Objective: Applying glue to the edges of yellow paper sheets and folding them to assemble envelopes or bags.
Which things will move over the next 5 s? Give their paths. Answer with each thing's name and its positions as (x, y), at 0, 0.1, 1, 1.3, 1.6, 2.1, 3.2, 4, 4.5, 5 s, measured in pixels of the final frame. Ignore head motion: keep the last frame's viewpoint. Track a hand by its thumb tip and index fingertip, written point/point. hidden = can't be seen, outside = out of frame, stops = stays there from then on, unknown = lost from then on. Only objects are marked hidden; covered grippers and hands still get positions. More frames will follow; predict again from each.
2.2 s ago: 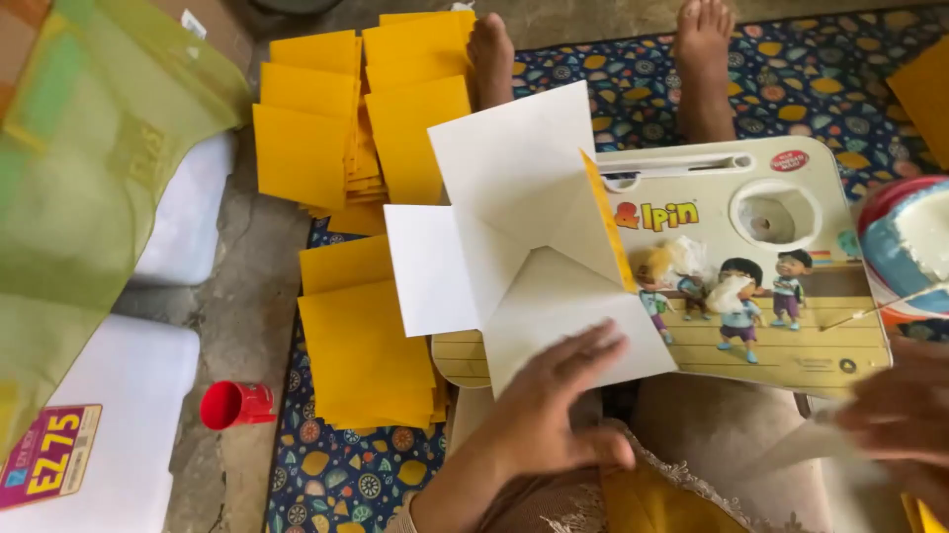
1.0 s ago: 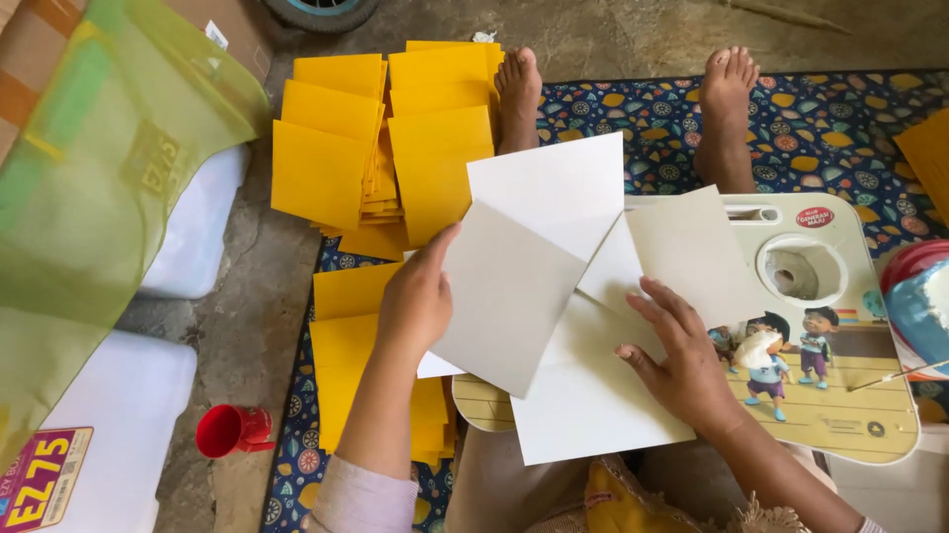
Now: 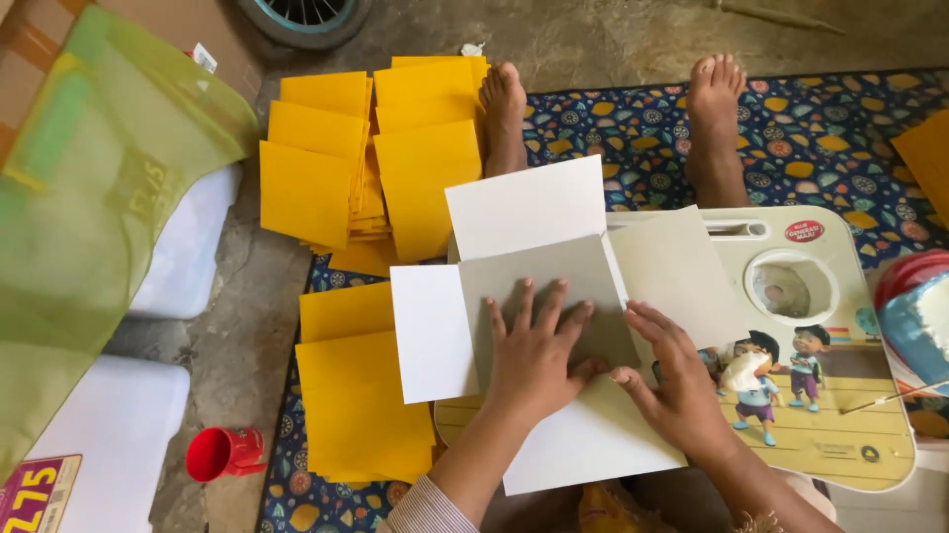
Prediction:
yellow paper bag with white flaps: (546, 323) (545, 315) (551, 310) (546, 308) (544, 305) (550, 311) (559, 303) (564, 300) (559, 299) (558, 308)
grey cardboard square: (546, 318) (545, 311) (551, 310) (546, 305) (544, 304) (550, 310) (559, 303) (564, 300) (559, 299) (558, 308)
thin glue brush: (899, 395) (899, 395) (899, 395) (899, 395) (899, 395) (899, 395) (899, 395) (899, 395) (899, 395) outside
left hand: (603, 360)/(586, 303) (605, 359)/(589, 302) (605, 371)/(595, 301) (610, 365)/(595, 297) (608, 361)/(592, 294) (605, 365)/(593, 295) (619, 344)/(600, 287) (616, 339)/(614, 279) (618, 338)/(615, 278) (638, 325)/(622, 272)
right hand: (608, 372)/(628, 310) (602, 374)/(620, 314) (594, 378)/(601, 327) (591, 376)/(597, 326) (590, 374)/(595, 325) (594, 376)/(599, 328) (873, 413)/(882, 402) (909, 425)/(890, 392) (892, 421)/(873, 379) outside

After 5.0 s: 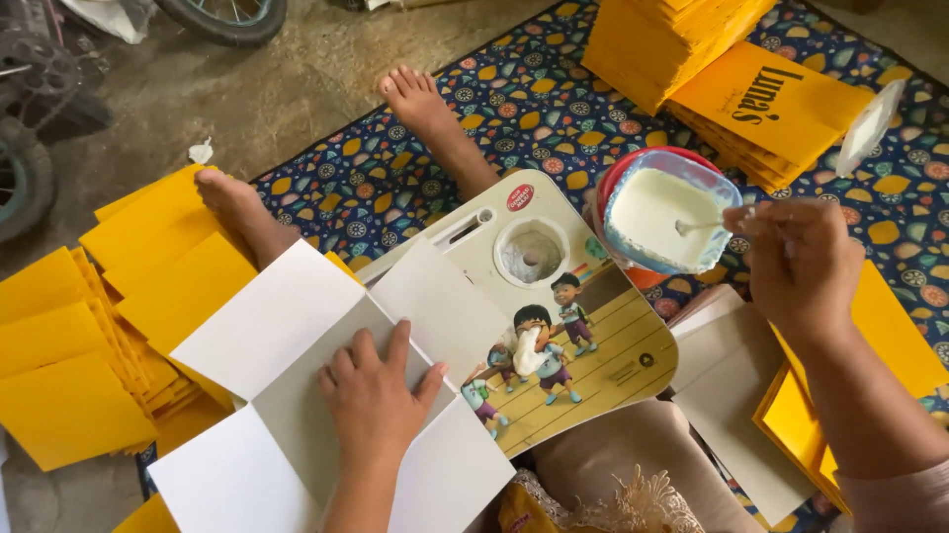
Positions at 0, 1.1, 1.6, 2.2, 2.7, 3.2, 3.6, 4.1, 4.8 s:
thin glue brush: (721, 225) (695, 214) (581, 240) (404, 256) (452, 219) (378, 271) (392, 262) (454, 198) (409, 251)
right hand: (751, 224)/(760, 224) (738, 181)/(744, 174) (611, 206)/(617, 197) (392, 240)/(393, 232) (448, 200)/(444, 195) (359, 264)/(347, 260) (371, 258)/(368, 248) (434, 198)/(432, 195) (391, 259)/(378, 254)

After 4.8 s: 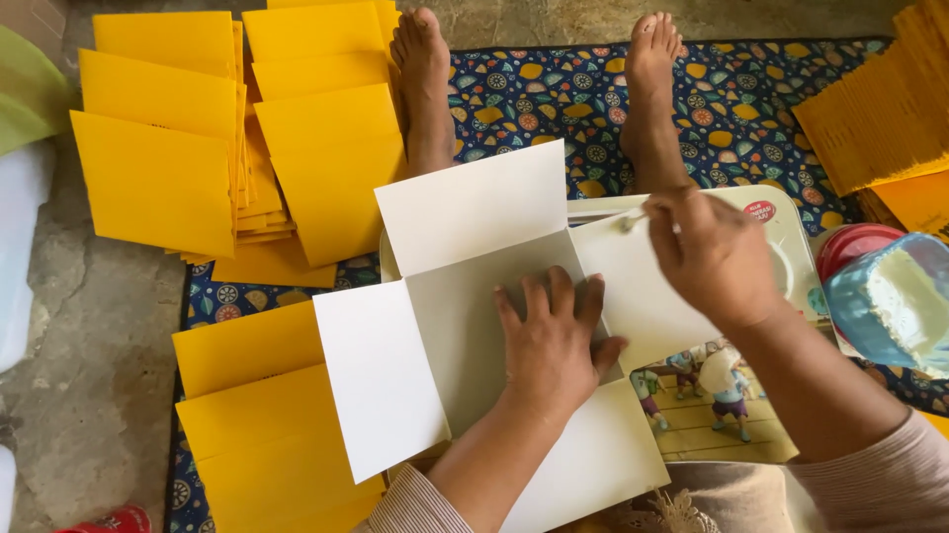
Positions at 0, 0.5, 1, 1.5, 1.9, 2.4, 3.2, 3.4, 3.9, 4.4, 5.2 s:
thin glue brush: (652, 212) (699, 216) (769, 299) (749, 331) (722, 269) (693, 220) (742, 341) (747, 352) (720, 361) (683, 379) (727, 343)
right hand: (661, 213)/(663, 202) (714, 204)/(724, 197) (793, 301)/(806, 288) (768, 337)/(784, 326) (735, 268)/(753, 257) (708, 218)/(701, 214) (756, 353)/(766, 350) (753, 362)/(766, 358) (729, 373)/(733, 366) (686, 384)/(697, 378) (754, 341)/(770, 335)

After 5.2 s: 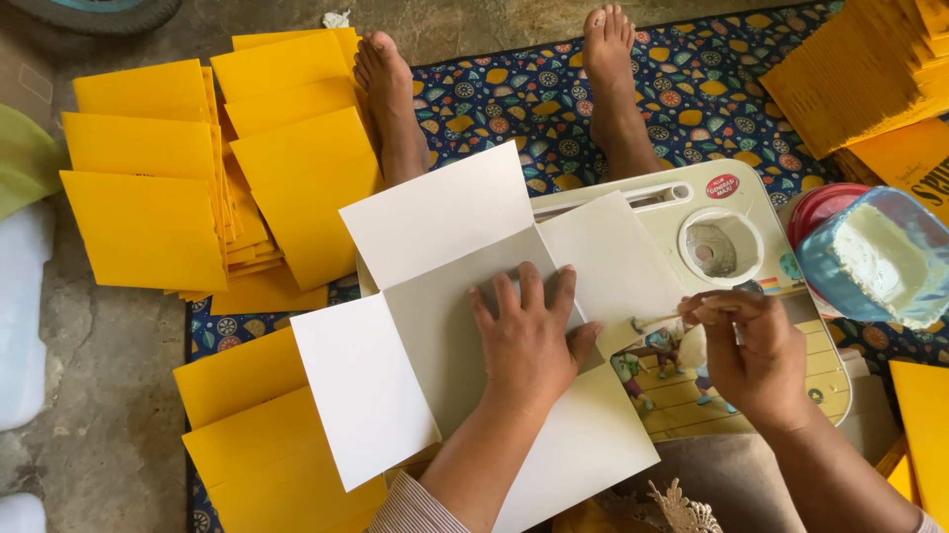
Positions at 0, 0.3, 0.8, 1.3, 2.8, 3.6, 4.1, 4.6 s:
thin glue brush: (679, 315) (708, 303) (660, 333) (663, 328) (640, 313) outside (947, 271) outside
left hand: (595, 321)/(563, 268) (595, 323)/(564, 269) (597, 321)/(564, 267) (598, 320)/(564, 268) (571, 315)/(566, 269) stops
right hand: (705, 310)/(716, 303) (737, 299)/(756, 292) (688, 328)/(704, 324) (688, 326)/(703, 320) (668, 316)/(681, 306) outside outside outside

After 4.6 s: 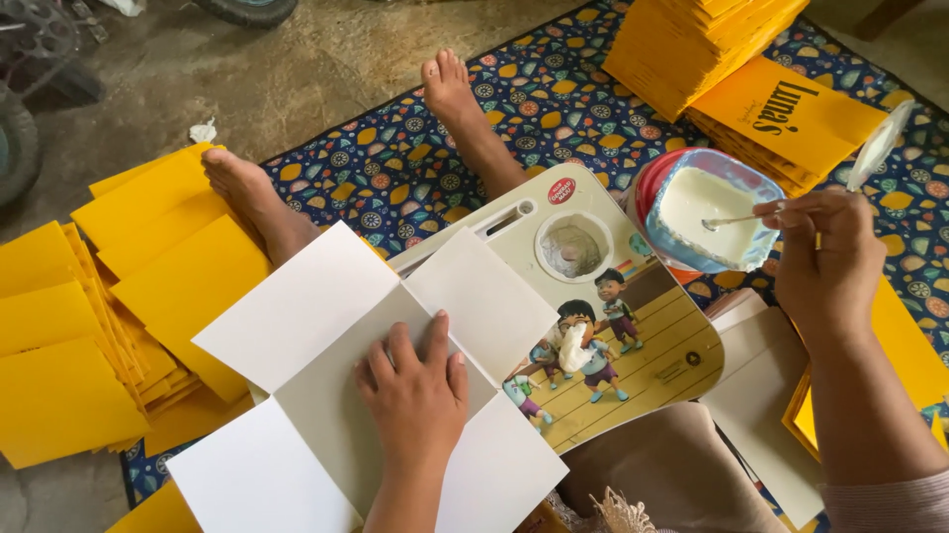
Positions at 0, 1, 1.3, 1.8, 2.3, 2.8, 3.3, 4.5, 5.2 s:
thin glue brush: (750, 218) (693, 241) (594, 284) (579, 296) (579, 299) (580, 300) (588, 297) (536, 290) (526, 261)
right hand: (795, 211)/(803, 208) (746, 225)/(763, 221) (634, 265)/(640, 260) (609, 282)/(611, 277) (611, 279)/(612, 275) (619, 275)/(617, 272) (630, 280)/(635, 274) (564, 280)/(561, 274) (546, 254)/(552, 246)

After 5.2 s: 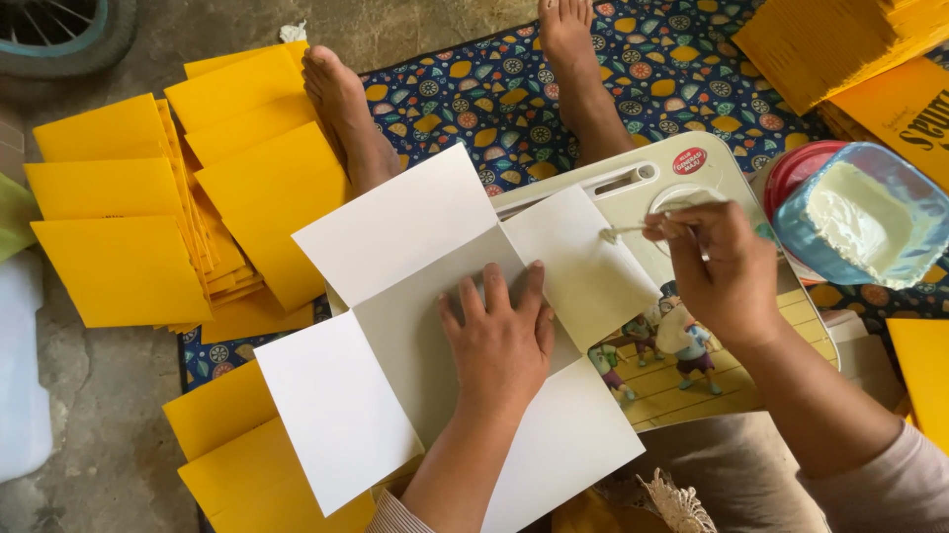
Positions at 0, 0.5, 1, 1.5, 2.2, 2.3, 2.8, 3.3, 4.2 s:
thin glue brush: (649, 228) (591, 184) (679, 309) (659, 313) (660, 323) (665, 313) (659, 320) (612, 292) (642, 279)
right hand: (675, 224)/(687, 216) (618, 181)/(610, 175) (722, 316)/(736, 317) (694, 315)/(703, 311) (717, 317)/(728, 317) (708, 317)/(716, 313) (702, 323)/(714, 321) (639, 305)/(634, 296) (674, 308)/(663, 310)

